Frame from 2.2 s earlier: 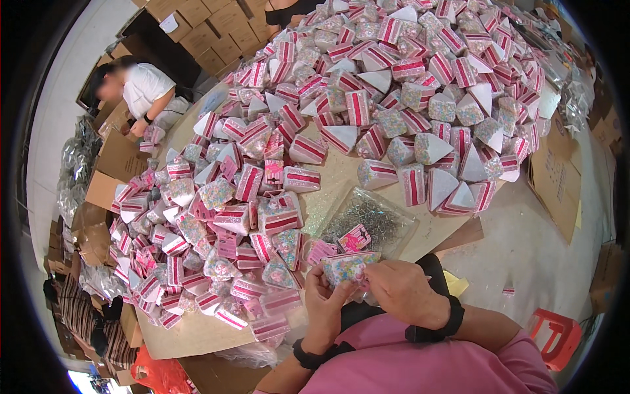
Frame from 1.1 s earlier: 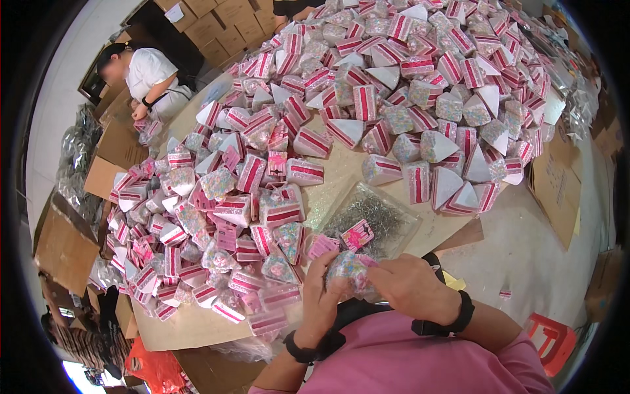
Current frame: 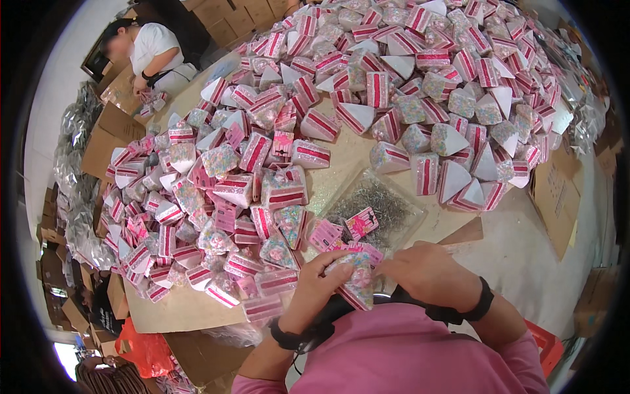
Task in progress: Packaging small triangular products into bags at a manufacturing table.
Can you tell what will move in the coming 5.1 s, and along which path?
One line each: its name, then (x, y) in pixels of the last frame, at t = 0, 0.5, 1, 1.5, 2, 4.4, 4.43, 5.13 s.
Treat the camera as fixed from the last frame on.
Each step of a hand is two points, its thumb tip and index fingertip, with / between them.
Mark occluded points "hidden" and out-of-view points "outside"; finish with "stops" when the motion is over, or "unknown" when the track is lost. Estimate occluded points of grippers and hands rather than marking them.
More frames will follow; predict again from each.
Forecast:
glittery cake slice ornament: (354, 278) (355, 259) (356, 254) (356, 255) (355, 254) (345, 242) (345, 241) (238, 214)
left hand: (351, 270)/(351, 257) (347, 270)/(338, 242) (355, 269)/(335, 247) (359, 269)/(334, 248) (360, 272)/(330, 247) (365, 271)/(322, 247) (366, 271)/(323, 247) (224, 225)/(218, 220)
right hand: (397, 280)/(392, 273) (387, 275)/(383, 268) (382, 270)/(378, 264) (383, 269)/(379, 258) (383, 268)/(378, 258) (376, 261)/(377, 252) (377, 259)/(378, 251) (370, 282)/(364, 273)

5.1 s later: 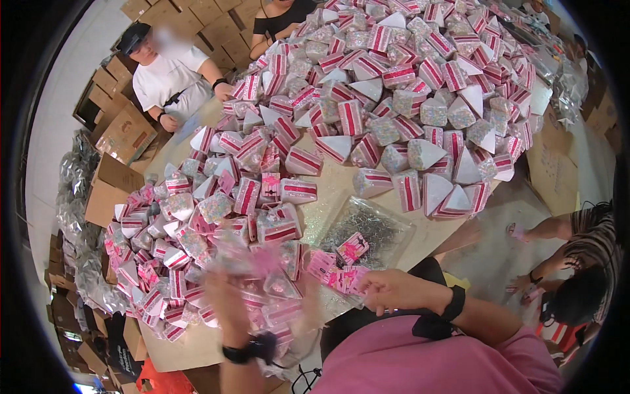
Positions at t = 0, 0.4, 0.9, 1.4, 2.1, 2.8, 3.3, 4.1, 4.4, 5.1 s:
glittery cake slice ornament: (455, 203) (455, 203) (455, 203) (455, 203) (455, 203) (455, 203) (459, 207) (441, 200) (440, 213) (436, 219)
pink paper tag: hidden (324, 264) (349, 246) (323, 252) (330, 256) (335, 260) (328, 265) stops
glittery cake slice ornament: (477, 197) (477, 197) (477, 197) (477, 197) (477, 197) (477, 197) (473, 192) (467, 185) (469, 190) (466, 190)
left hand: (228, 264)/(222, 260) (296, 268)/(284, 254) (339, 251)/(328, 254) (316, 255)/(310, 263) (325, 263)/(319, 271) (331, 266)/(324, 272) (328, 267)/(320, 275) (339, 271)/(332, 277) (341, 271)/(335, 277) (343, 276)/(337, 281)
right hand: (367, 301)/(361, 293) (392, 281)/(390, 281) (381, 251)/(378, 246) (348, 246)/(348, 244) (351, 247)/(348, 243) (353, 233)/(361, 230) (456, 218)/(482, 189) (450, 189)/(483, 174) (455, 192)/(485, 178) (455, 197)/(481, 186)

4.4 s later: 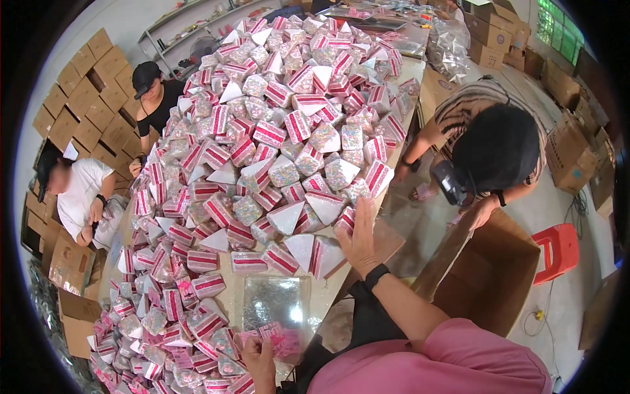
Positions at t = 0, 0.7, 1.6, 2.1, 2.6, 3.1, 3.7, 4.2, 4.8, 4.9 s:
pink paper tag: (254, 339) (254, 340) (258, 338) (254, 341) (250, 343) (251, 342) (254, 341) (252, 348) (244, 347) (238, 359)
glittery cake slice ornament: (348, 221) (345, 222) (345, 230) (342, 236) stops
left hand: (268, 339)/(265, 346) (272, 342)/(269, 348) (266, 344)/(264, 350) (262, 346)/(262, 351) (251, 352)/(252, 357) (253, 351)/(256, 356) (257, 351)/(258, 356) (253, 355)/(256, 362) (238, 344)/(237, 341) (234, 348)/(233, 346)
right hand: (335, 230)/(360, 200) (337, 234)/(360, 210) (338, 254)/(359, 224) (340, 245)/(345, 223) (278, 315)/(272, 312) (268, 300)/(266, 296) (277, 293)/(275, 293) (266, 303)/(265, 300) (266, 300)/(262, 297) (261, 306)/(258, 303)

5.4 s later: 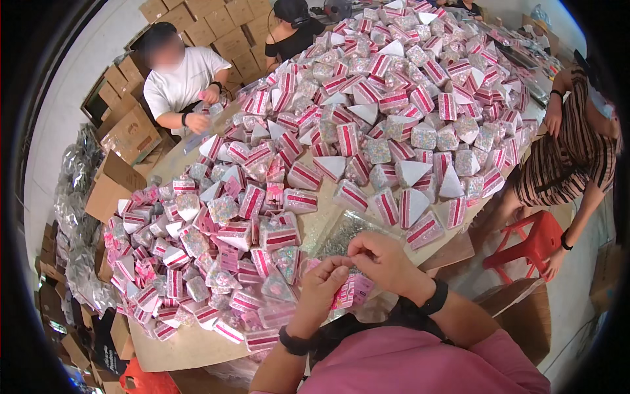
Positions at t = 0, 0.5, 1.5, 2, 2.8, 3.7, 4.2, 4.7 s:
pink paper tag: (344, 292) (352, 296) (356, 293) (323, 271) (328, 272) hidden hidden hidden
left hand: (344, 265)/(352, 264) (354, 269)/(362, 266) (346, 269)/(352, 272) (317, 265)/(327, 265) (338, 275)/(333, 267) (380, 308)/(385, 282) (377, 297)/(370, 293) (415, 269)/(408, 273)
right hand: (356, 258)/(354, 251) (361, 267)/(358, 263) (356, 264)/(355, 266) (375, 268)/(375, 266) (373, 265)/(373, 265) (375, 293)/(374, 294) (379, 293)/(379, 289) (419, 287)/(421, 282)

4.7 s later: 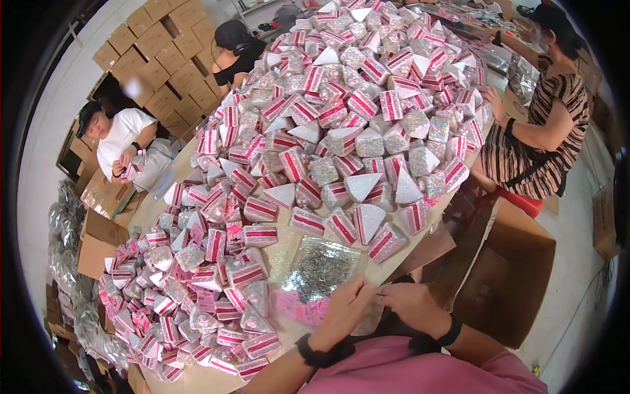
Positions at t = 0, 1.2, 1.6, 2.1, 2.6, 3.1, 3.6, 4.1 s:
glittery cake slice ornament: (387, 243) (328, 309) (325, 360) (297, 317) (291, 302) stops
left hand: (377, 287)/(371, 291) (310, 300)/(328, 288) (318, 338)/(336, 348) (294, 341)/(293, 310) (302, 316)/(276, 286) (304, 319)/(273, 288) unknown
right hand: (385, 303)/(386, 298) (381, 304)/(378, 300) (374, 305)/(370, 305) (363, 301)/(358, 298) (317, 318)/(313, 313) (314, 316)/(309, 312) (316, 314)/(313, 311) (319, 313)/(315, 309)

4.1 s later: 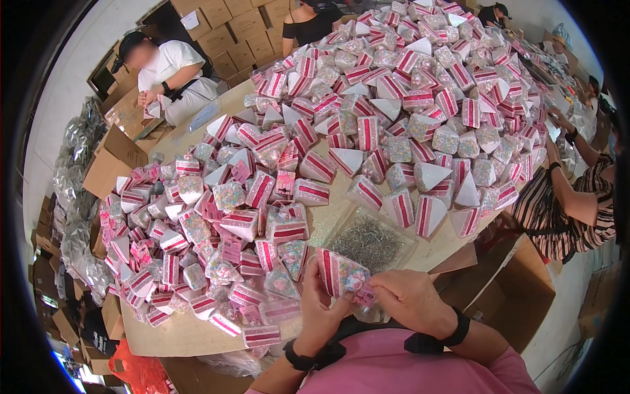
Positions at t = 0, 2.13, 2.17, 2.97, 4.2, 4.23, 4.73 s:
left hand: (351, 295)/(320, 255) (352, 295)/(318, 263) (351, 295)/(317, 263) (347, 293)/(318, 264) (345, 293)/(313, 263) (344, 293)/(315, 262) (338, 290)/(329, 264)
right hand: (379, 290)/(375, 286) (372, 295)/(371, 291) (371, 295)/(371, 291) (362, 299)/(369, 294) (367, 300)/(365, 291) stops

